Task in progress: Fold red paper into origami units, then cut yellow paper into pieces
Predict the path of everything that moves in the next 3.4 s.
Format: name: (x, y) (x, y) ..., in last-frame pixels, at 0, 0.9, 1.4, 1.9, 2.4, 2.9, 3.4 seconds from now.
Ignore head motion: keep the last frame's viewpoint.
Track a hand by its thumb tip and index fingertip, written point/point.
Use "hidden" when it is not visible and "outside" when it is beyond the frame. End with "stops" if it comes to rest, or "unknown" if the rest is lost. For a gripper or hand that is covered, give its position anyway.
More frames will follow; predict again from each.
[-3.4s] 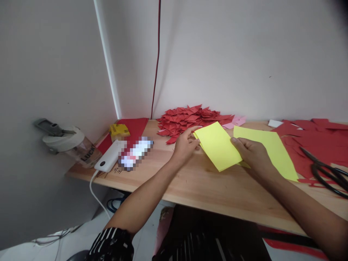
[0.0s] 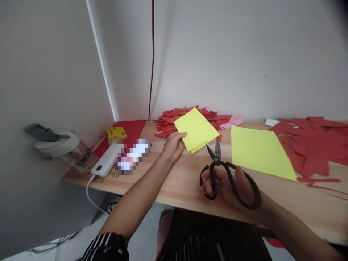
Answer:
large black scissors: (226, 174) (229, 166) (233, 167) (231, 169) (231, 168) (229, 165) (227, 163)
left hand: (188, 133)/(189, 131) (196, 139)/(187, 124) (196, 136)/(189, 119) (196, 136)/(191, 121) (196, 138)/(193, 122) (195, 136)/(192, 121) (194, 135)/(191, 119)
right hand: (238, 164)/(205, 178) (247, 155)/(208, 165) (243, 156)/(214, 172) (234, 159)/(215, 174) (240, 155)/(210, 172) (235, 155)/(210, 170) (230, 152)/(210, 168)

